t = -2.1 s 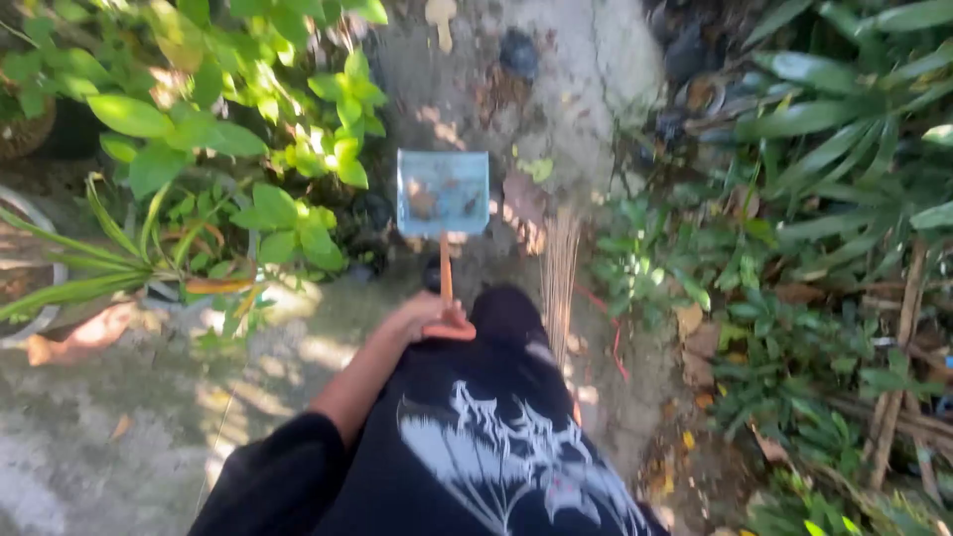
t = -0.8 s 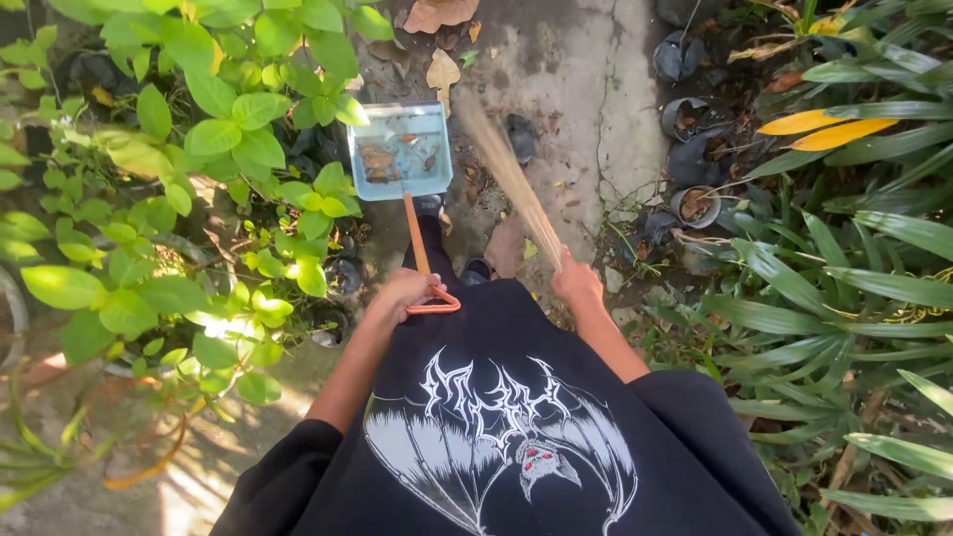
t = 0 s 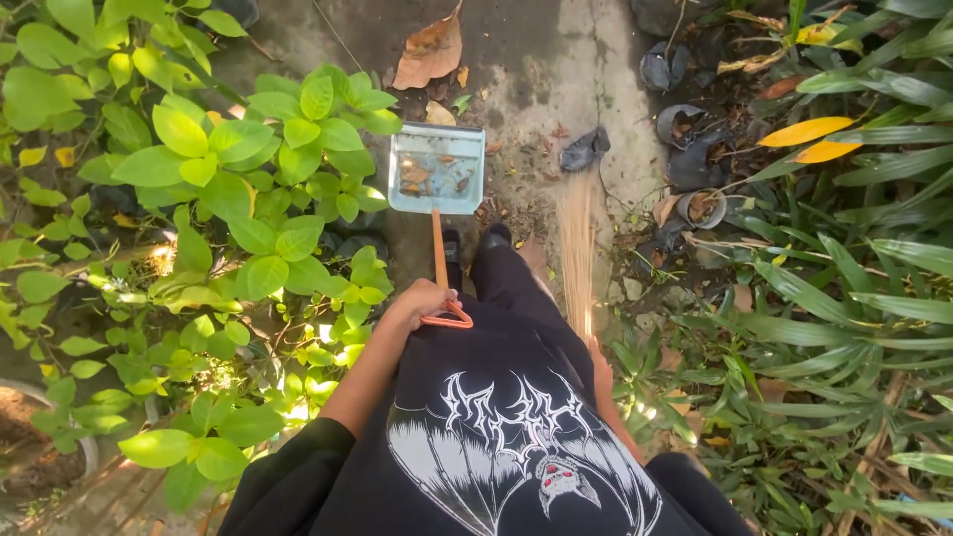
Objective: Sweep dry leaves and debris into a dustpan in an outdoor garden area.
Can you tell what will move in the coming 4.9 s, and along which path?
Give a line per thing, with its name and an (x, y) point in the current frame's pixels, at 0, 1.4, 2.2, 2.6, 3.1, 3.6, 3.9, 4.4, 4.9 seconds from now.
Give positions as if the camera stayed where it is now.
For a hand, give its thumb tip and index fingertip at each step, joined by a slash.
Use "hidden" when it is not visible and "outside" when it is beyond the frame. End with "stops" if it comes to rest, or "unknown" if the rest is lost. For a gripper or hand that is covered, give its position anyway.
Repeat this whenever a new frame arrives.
light blue dustpan with orange handle: (436, 173) (472, 142) (519, 51) (551, 34) (564, 33) outside outside outside outside
straw stick broom: (576, 253) (684, 155) (653, 167) (614, 189) (628, 161) (634, 168) (647, 157) stops
crumpled black plastic bag: (584, 149) (597, 68) stops
small pale brown dry leaf: (414, 177) (440, 164) (479, 67) (515, 44) (528, 37) outside outside outside outside
left hand: (454, 297)/(456, 303) (502, 234)/(505, 243) (520, 183)/(517, 194) (523, 146)/(514, 154) (519, 150)/(519, 151) (533, 44)/(529, 26) (540, 12)/outside (521, 40)/(529, 11) (493, 51)/(491, 33)
right hand: (594, 340)/(584, 356) (655, 236)/(668, 232) (641, 251)/(654, 241) (603, 263)/(596, 255) (605, 247)/(617, 246) (614, 262)/(625, 255) (629, 246)/(630, 245) stops

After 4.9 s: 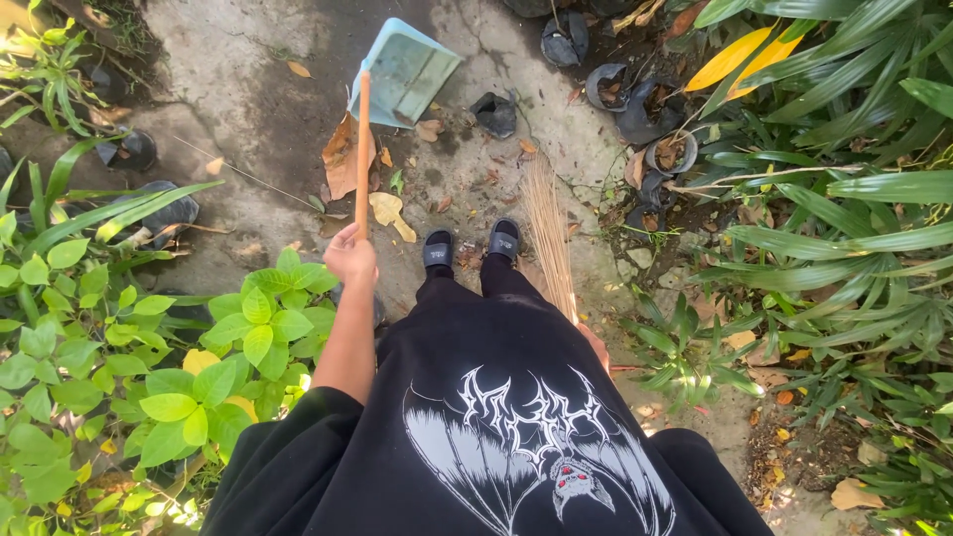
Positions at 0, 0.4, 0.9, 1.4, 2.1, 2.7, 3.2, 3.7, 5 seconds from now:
light blue dustpan with orange handle: (402, 76) (412, 99) (467, 207) (453, 204) (441, 177) (459, 172) (459, 178) stops
straw stick broom: (549, 243) (548, 246) (551, 251) (552, 247) (578, 203) (563, 186) (552, 181) (550, 198) (534, 80)
left hand: (363, 240)/(355, 226) (356, 265)/(344, 240) (414, 292)/(421, 290) (424, 275)/(432, 275) (427, 251)/(434, 252) (441, 241)/(448, 243) (432, 238)/(449, 240) (431, 249)/(446, 249) (435, 257)/(447, 256)
right hand: (567, 336)/(570, 333) (571, 336)/(572, 329) (567, 342)/(568, 333) (568, 338)/(572, 329) (574, 321)/(592, 309) (569, 301)/(594, 282) (588, 257)/(593, 231) (622, 274)/(616, 240) (592, 157)/(586, 143)

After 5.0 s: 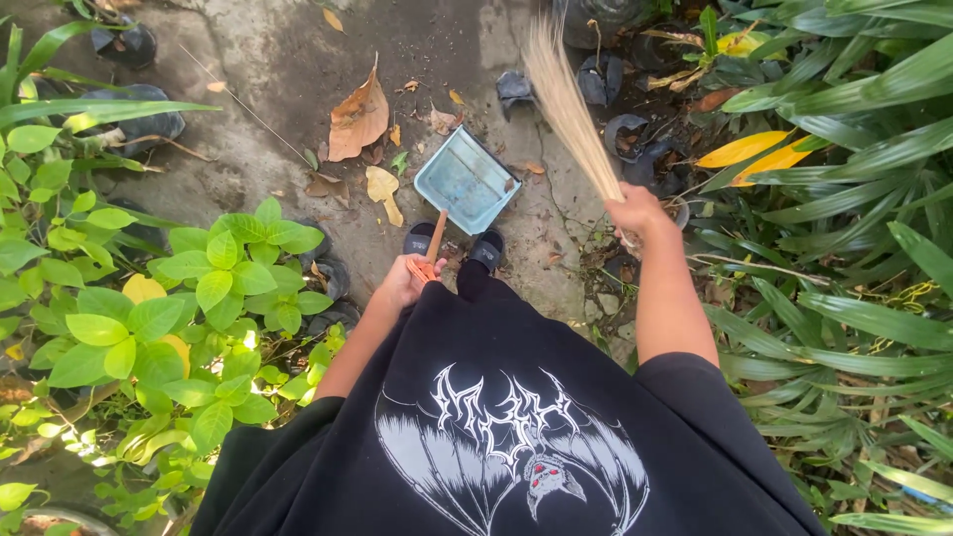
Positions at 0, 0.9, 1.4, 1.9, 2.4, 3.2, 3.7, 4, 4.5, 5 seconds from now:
straw stick broom: (575, 119) (589, 108) (538, 208) (608, 174) (583, 110) (614, 106) (547, 189) (582, 192) (580, 135) (561, 242)
crumpled black plastic bag: (514, 91) (514, 91) (500, 123) (502, 104) (508, 96) (508, 96) (487, 121) (480, 129) (488, 141) (463, 164)
left hand: (426, 257)/(438, 259) (427, 255)/(439, 258) (432, 252)/(441, 257) (434, 247)/(450, 251) (430, 203)/(446, 209) (435, 208)/(442, 215) (433, 211)/(442, 221) (435, 213)/(443, 223) (437, 219)/(446, 225) (435, 225)/(443, 226)
right hand: (608, 209)/(605, 194) (638, 209)/(636, 186) (598, 250)/(596, 253) (682, 254)/(669, 228) (629, 193)/(624, 180) (695, 189)/(682, 170) (599, 223)/(591, 218) (657, 238)/(639, 225) (620, 226)/(618, 204) (639, 285)/(623, 267)

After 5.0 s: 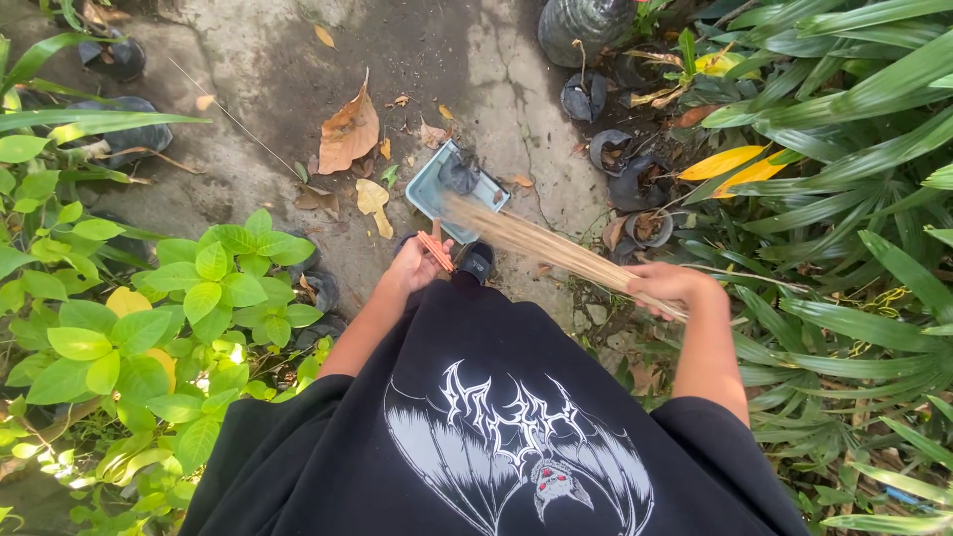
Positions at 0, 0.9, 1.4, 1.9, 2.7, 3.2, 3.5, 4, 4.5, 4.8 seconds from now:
straw stick broom: (554, 250) (535, 209) (577, 240) (544, 187) (575, 224) (498, 265) (553, 243) (560, 278) (588, 251) (579, 256)
crumpled black plastic bag: (459, 174) (477, 156) (466, 166) (477, 151) (439, 195) (442, 192) (439, 196) stops
left hand: (429, 234)/(437, 236) (427, 243)/(434, 247) (426, 241)/(435, 246) (424, 245)/(432, 251) (426, 247)/(435, 252) (427, 252)/(435, 257) (427, 253)/(434, 256) (428, 254)/(439, 258) (428, 253)/(436, 256) (426, 264)/(430, 266)
right hand: (630, 292)/(614, 275) (577, 264)/(572, 252) (662, 304)/(644, 276) (572, 254)/(569, 239) (653, 316)/(644, 283) (561, 324)/(553, 300) (605, 334)/(601, 304) (601, 344)/(596, 332) stops

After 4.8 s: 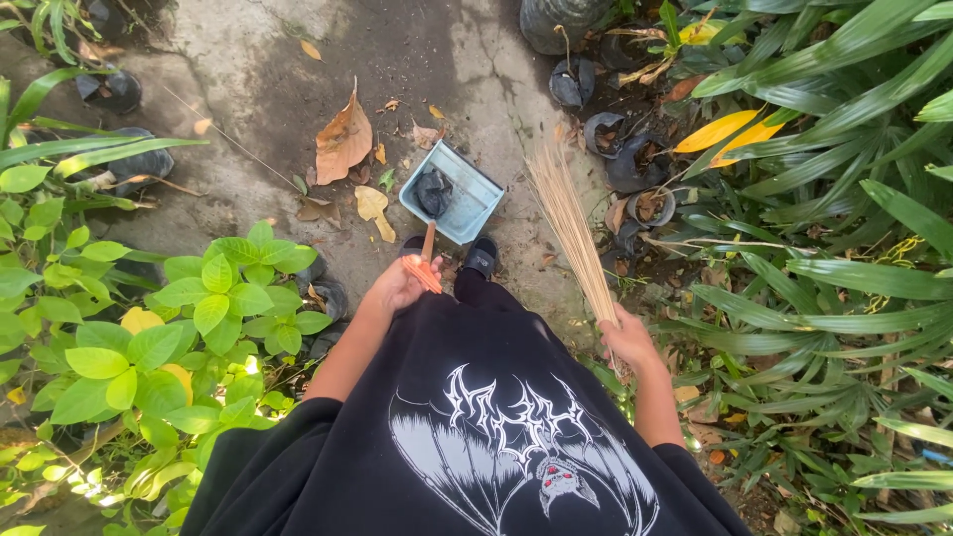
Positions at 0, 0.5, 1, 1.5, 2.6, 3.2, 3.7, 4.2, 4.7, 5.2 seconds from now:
light blue dustpan with orange handle: (451, 194) (395, 210) (396, 214) (415, 191) (436, 179) (430, 181) stops
straw stick broom: (573, 232) (550, 226) (514, 166) (531, 163) (505, 107) (504, 121) (516, 138) (516, 100) (525, 138) (511, 138)
crumpled black plastic bag: (432, 192) (377, 218) (379, 225) (398, 200) (422, 190) (416, 193) stops
small pale brown dry leaf: (424, 137) (424, 137) (424, 137) (424, 137) (424, 137) (424, 137) (422, 127) (423, 116) (416, 126) (415, 133)
left hand: (423, 256)/(427, 258) (372, 303)/(381, 301) (386, 313)/(397, 310) (404, 259)/(415, 256) (456, 231)/(461, 231) stops
right hand: (602, 324)/(602, 302) (575, 317)/(584, 293) (568, 269)/(576, 238) (563, 273)/(575, 245) (586, 185)/(584, 151) (587, 183)/(577, 154) (593, 186)/(583, 161) (588, 171)/(582, 146) (622, 162)/(600, 145) (589, 166)/(578, 161)

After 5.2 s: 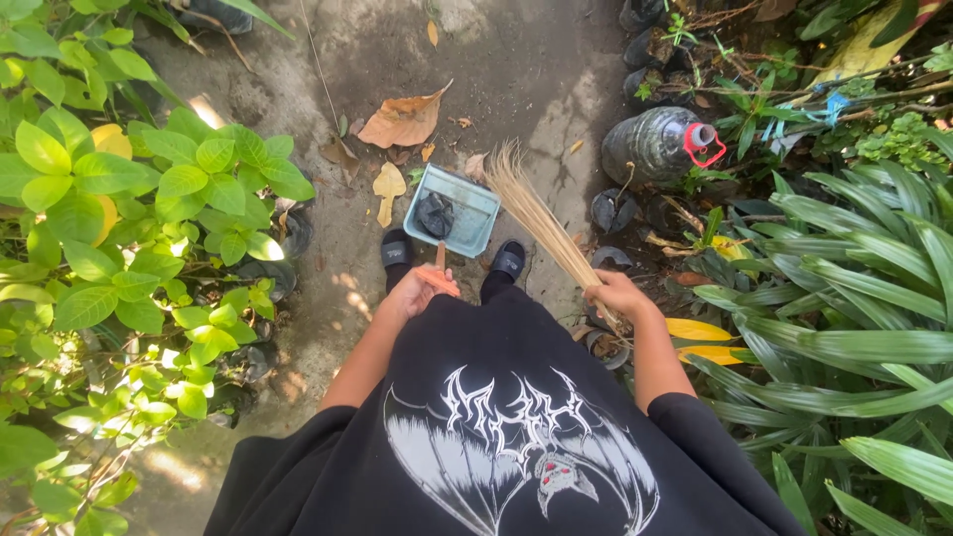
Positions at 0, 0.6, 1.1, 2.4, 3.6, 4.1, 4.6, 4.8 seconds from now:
straw stick broom: (543, 226) (556, 235) (539, 248) (527, 193) (543, 257) (508, 275) (526, 260) (533, 285)
small pale brown dry leaf: (476, 167) (476, 167) (462, 173) (462, 179) (454, 201) (450, 209) (459, 204) (460, 235)
right hand: (587, 293)/(581, 282) (632, 295)/(616, 269) (602, 282)/(591, 268) (588, 278)/(581, 252) (622, 318)/(609, 287) (588, 322)/(573, 302) (592, 323)/(579, 304) (607, 335)/(593, 312)

